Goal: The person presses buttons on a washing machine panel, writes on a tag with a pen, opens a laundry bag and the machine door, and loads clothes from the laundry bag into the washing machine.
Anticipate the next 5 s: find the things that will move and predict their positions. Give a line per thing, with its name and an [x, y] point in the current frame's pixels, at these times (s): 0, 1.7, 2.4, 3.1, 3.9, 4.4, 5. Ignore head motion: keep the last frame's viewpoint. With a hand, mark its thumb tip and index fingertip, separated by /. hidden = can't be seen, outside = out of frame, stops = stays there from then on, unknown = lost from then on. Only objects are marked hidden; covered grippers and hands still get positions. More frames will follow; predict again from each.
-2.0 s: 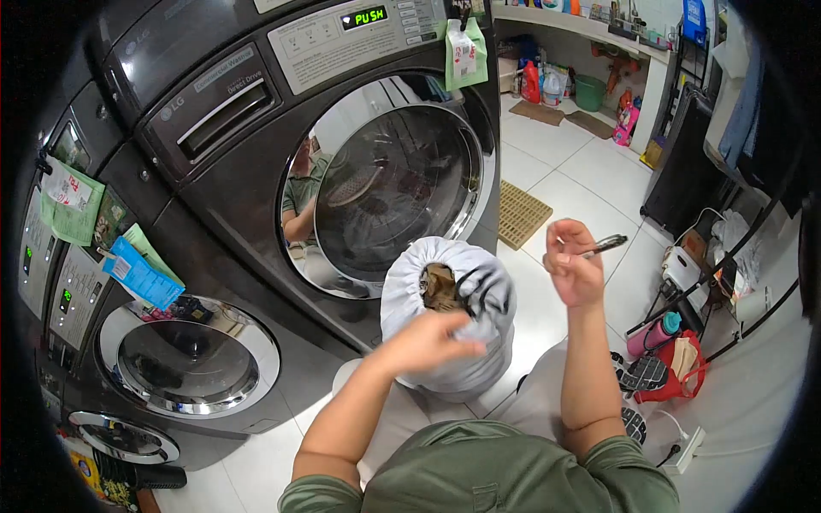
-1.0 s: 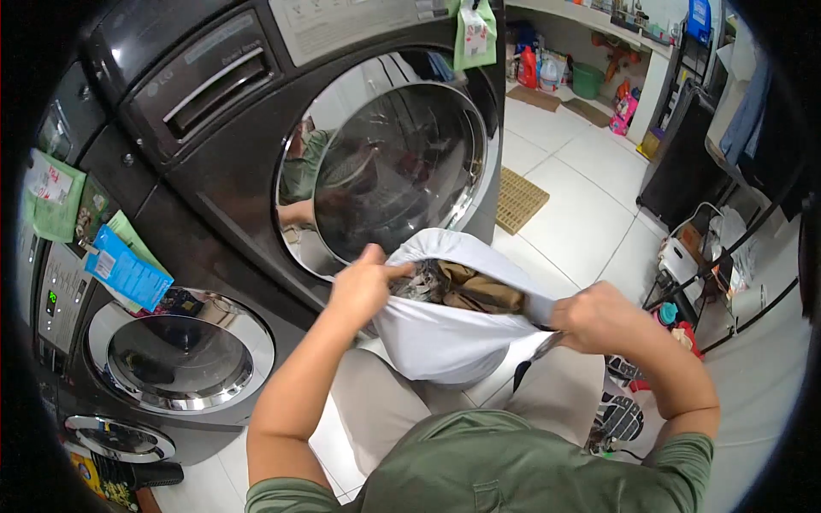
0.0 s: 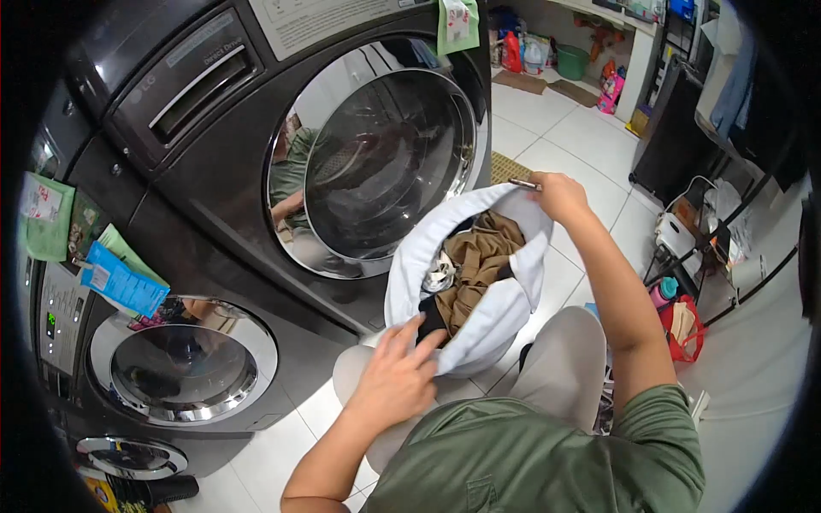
pale gray drawstring laundry bag: [470, 285] [474, 345] [442, 305] [439, 287] [499, 312] [509, 304] [553, 305]
round washing machine door: [378, 158] [378, 158] [378, 158] [378, 158] [378, 158] [375, 158] [418, 176]
brown trousers: [477, 263] [689, 205] [547, 240] [577, 280] stops
left hand: [439, 371]/[438, 350] [463, 311]/[421, 247] [389, 320]/[372, 307] [438, 341]/[426, 332] [484, 314]/[473, 327] [493, 167]/[486, 171] [566, 168]/[548, 171]

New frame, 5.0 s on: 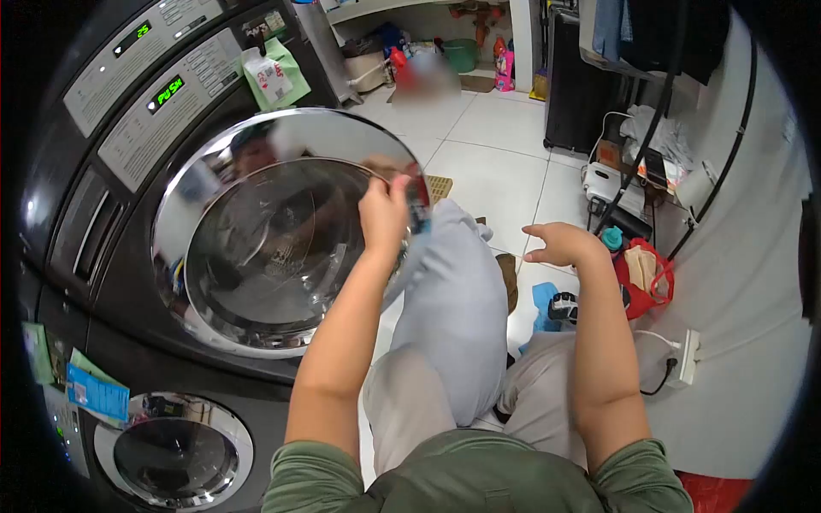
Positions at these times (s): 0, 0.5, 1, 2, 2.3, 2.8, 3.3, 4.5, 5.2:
pale gray drawstring laundry bag: [455, 314] [482, 389] [459, 318] [443, 327] [445, 322] [430, 317] [421, 353] [426, 365] [429, 341]
round washing machine door: [290, 236] [313, 298] [315, 380] [210, 446] stops
small blue-gray cloth: hidden hidden hidden hidden hidden hidden hidden [415, 287] [443, 245]
left hand: [405, 176]/[393, 186] [457, 360]/[450, 355] outside outside [380, 277]/[372, 280] [382, 299]/[395, 303] [375, 345]/[372, 350] [369, 276]/[366, 265] [439, 314]/[435, 302]
right hand: [529, 260]/[528, 230] [495, 322]/[491, 302] [473, 372]/[462, 348] [458, 258]/[473, 248] [490, 267]/[489, 279] [461, 281]/[472, 297] [436, 316]/[447, 325] [405, 333]/[420, 329] [445, 278]/[434, 264]

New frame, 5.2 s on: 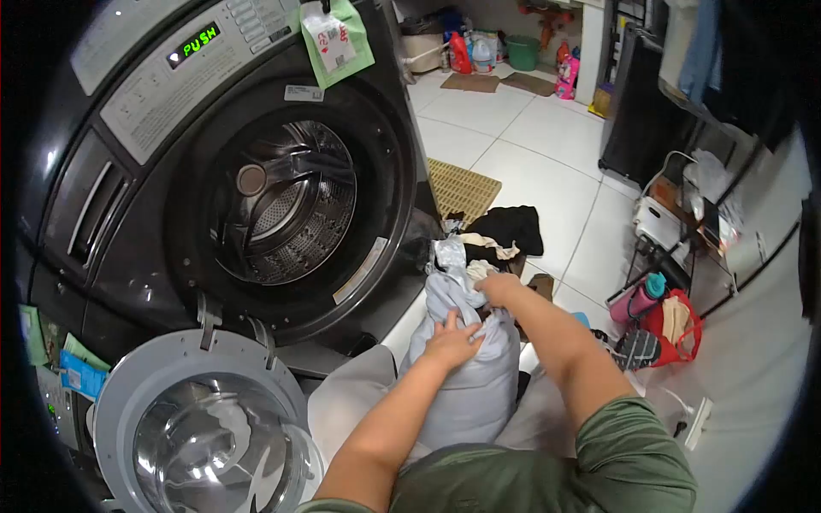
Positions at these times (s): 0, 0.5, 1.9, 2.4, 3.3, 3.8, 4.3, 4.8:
small blue-gray cloth: [503, 273] [521, 247] [282, 228] hidden hidden hidden hidden hidden
cream garment: [480, 271] [480, 271] [466, 133] [354, 193] [279, 229] [279, 229] hidden hidden
light gray long garment: [448, 253] [448, 253] [448, 253] [448, 253] [433, 136] [374, 148] [324, 162] [311, 234]
beige bra: [488, 244] [488, 244] [488, 244] [488, 244] [488, 244] [488, 244] [488, 244] [460, 245]
left hand: [479, 340]/[476, 324] [444, 327]/[444, 320] [347, 190]/[355, 187] [320, 183]/[353, 160] [327, 191]/[329, 182] unknown
right hand: [487, 297]/[477, 279] [525, 202]/[523, 197] [512, 100]/[516, 76] [383, 198]/[368, 174] [454, 120]/[453, 120] unknown

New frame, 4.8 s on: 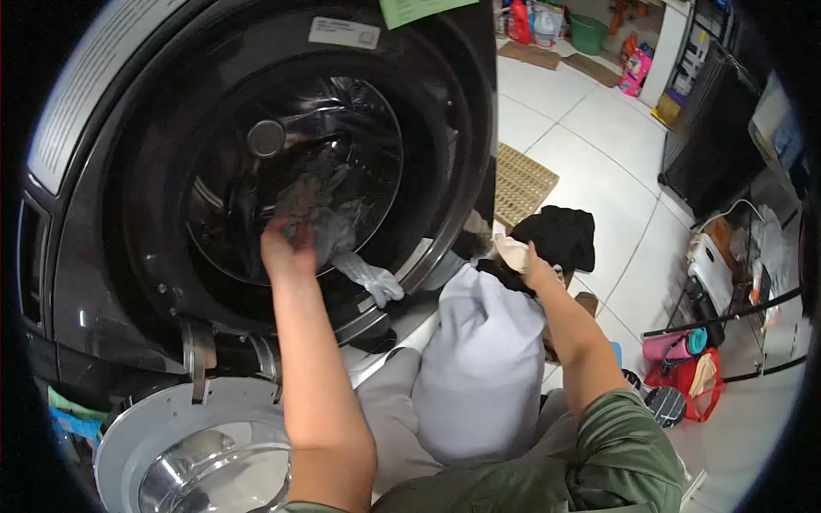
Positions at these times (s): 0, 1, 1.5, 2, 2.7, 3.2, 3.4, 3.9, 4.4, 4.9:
black trousers: [557, 237] [555, 243] [609, 179] [643, 218] [563, 258] [516, 255] [518, 271] [555, 285] [533, 286] [554, 262]
beige bra: [513, 253] [275, 220] [288, 234] stops
left hand: [281, 214]/[283, 207] [291, 218]/[295, 209] [466, 198]/[463, 178] [508, 172]/[539, 167] [387, 182]/[385, 165] [449, 193]/[467, 178] [414, 195]/[442, 178] [490, 227]/[524, 231] [510, 272]/[512, 177] [585, 366]/[579, 213]
right hand: [523, 270]/[533, 257] [510, 265]/[519, 246] [675, 75]/[672, 94] unknown

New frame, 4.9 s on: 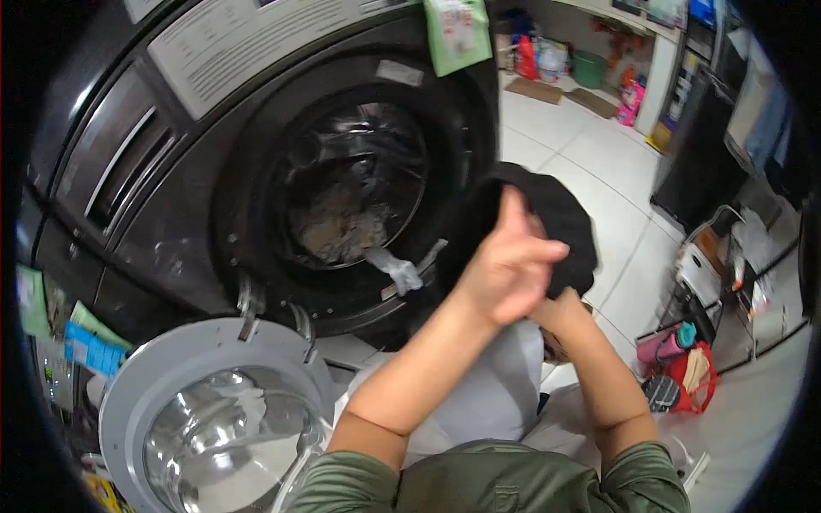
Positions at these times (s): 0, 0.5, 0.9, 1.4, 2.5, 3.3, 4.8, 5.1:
brown trousers: [555, 348] [555, 348] [555, 348] [555, 348] [555, 348] [555, 348] [752, 215] [726, 223]
black trousers: [539, 231] [517, 267] [566, 234] [494, 305] [462, 239] [342, 185] stops
light gray long garment: [367, 240] [367, 240] [367, 240] [367, 240] hidden [368, 210] [358, 247] [358, 247]
gray sock: hidden hidden hidden hidden hidden [496, 273] [536, 281] [536, 281]
left hand: [553, 254]/[540, 174] [522, 232]/[515, 177] [497, 229]/[503, 234] [574, 309]/[564, 304] [401, 196]/[411, 192] [328, 206]/[317, 203] [623, 309]/[594, 221] [607, 242]/[611, 223]
right hand: [502, 322]/[503, 290] [553, 328]/[548, 306] [654, 152]/[664, 132] [537, 336]/[542, 326] [512, 284]/[486, 245] [501, 287]/[502, 273] unknown

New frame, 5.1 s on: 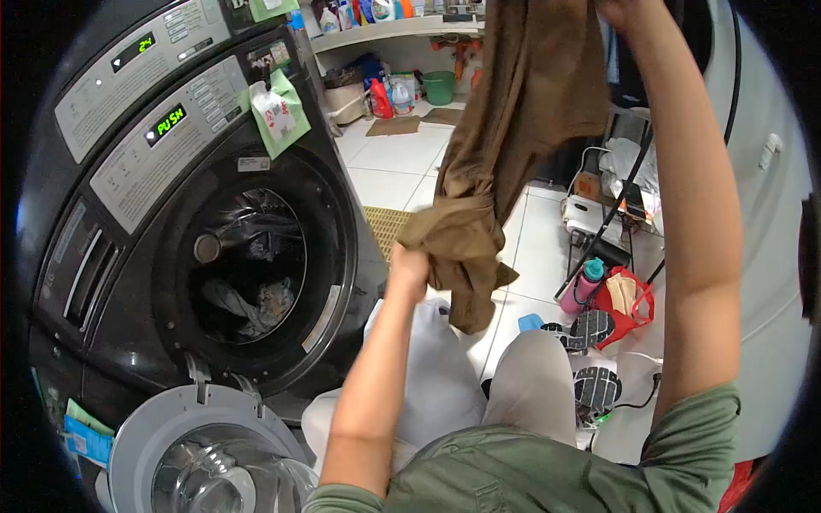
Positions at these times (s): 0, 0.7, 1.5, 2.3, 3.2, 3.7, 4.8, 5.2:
pale gray drawstring laundry bag: [434, 377] [434, 377] [434, 377] [415, 363] [412, 364] [426, 367] [426, 407] [426, 407]
brown trousers: [500, 160] [381, 254] [270, 267] [244, 298] stops
gray sock: [400, 282] [400, 282] [400, 282] [409, 284] [519, 321] stops
dark gray shirt: hidden hidden hidden hidden hidden [405, 275] [422, 242] [412, 235]
left hand: [432, 227]/[434, 213] [266, 170]/[293, 155] [232, 252]/[248, 240] [421, 334]/[412, 336] [432, 340]/[428, 343] [380, 338]/[380, 339] [374, 297]/[362, 283] [322, 280]/[322, 277]
right hand: outside [464, 255]/[471, 203] [379, 208]/[369, 200] [418, 274]/[418, 270] [409, 329]/[406, 312] [437, 283]/[440, 276] [459, 222]/[463, 226] [519, 118]/[509, 121]

